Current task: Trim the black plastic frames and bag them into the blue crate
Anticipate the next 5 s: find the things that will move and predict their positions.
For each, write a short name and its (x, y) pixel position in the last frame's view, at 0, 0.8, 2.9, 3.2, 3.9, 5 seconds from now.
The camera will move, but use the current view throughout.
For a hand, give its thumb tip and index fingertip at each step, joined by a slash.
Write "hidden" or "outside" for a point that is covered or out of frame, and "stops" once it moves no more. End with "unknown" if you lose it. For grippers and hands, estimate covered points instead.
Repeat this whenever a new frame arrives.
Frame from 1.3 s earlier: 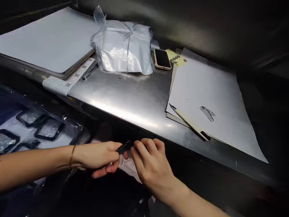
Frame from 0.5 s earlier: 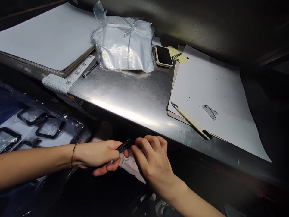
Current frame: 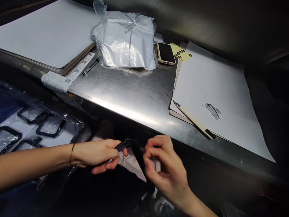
black plastic frame: (130, 154) (127, 151) hidden hidden (133, 167) (114, 167)
clear plastic bag: hidden hidden (159, 34) (147, 87) (168, 168) (135, 149)
right hand: (146, 152)/(145, 157) (133, 146)/(130, 148) (167, 6)/(167, 11) (147, 72)/(147, 84) (140, 172)/(143, 163) (153, 139)/(149, 144)

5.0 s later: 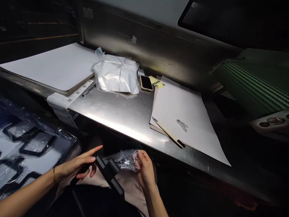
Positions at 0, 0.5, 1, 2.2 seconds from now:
black plastic frame: (103, 178) (104, 186) (98, 186) (94, 187)
clear plastic bag: (123, 160) (126, 158) (124, 163) (102, 177)
left hand: (97, 156)/(102, 147) (113, 159)/(113, 166) (113, 159)/(114, 160) (94, 166)/(87, 178)
right hand: (139, 150)/(135, 155) (126, 174)/(122, 172) (109, 170)/(102, 168) (116, 195)/(113, 189)

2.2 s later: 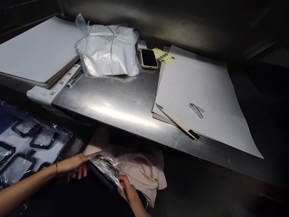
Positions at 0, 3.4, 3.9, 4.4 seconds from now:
black plastic frame: (97, 178) (46, 155) stops
clear plastic bag: (104, 169) (46, 155) stops
bagged black plastic frame: hidden (44, 138) (55, 140) (41, 138)
left hand: (95, 160)/(89, 171) (62, 157)/(59, 150) (59, 139)/(57, 136) (26, 134)/(21, 131)

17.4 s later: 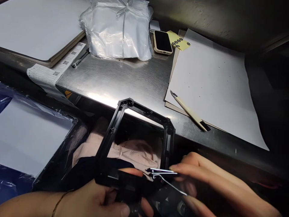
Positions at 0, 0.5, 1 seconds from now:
metal nail clippers: (163, 177) (182, 161) (198, 148)
left hand: (132, 208)/(150, 186) (134, 212)/(152, 184) (134, 203)/(145, 175)

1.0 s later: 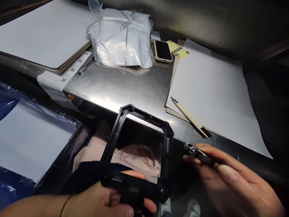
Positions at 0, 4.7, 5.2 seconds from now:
metal nail clippers: (200, 156) hidden (195, 160)
black plastic frame: (138, 156) (130, 172) (142, 157)
left hand: (139, 208)/(149, 181) outside/(158, 200) (130, 205)/(135, 178)

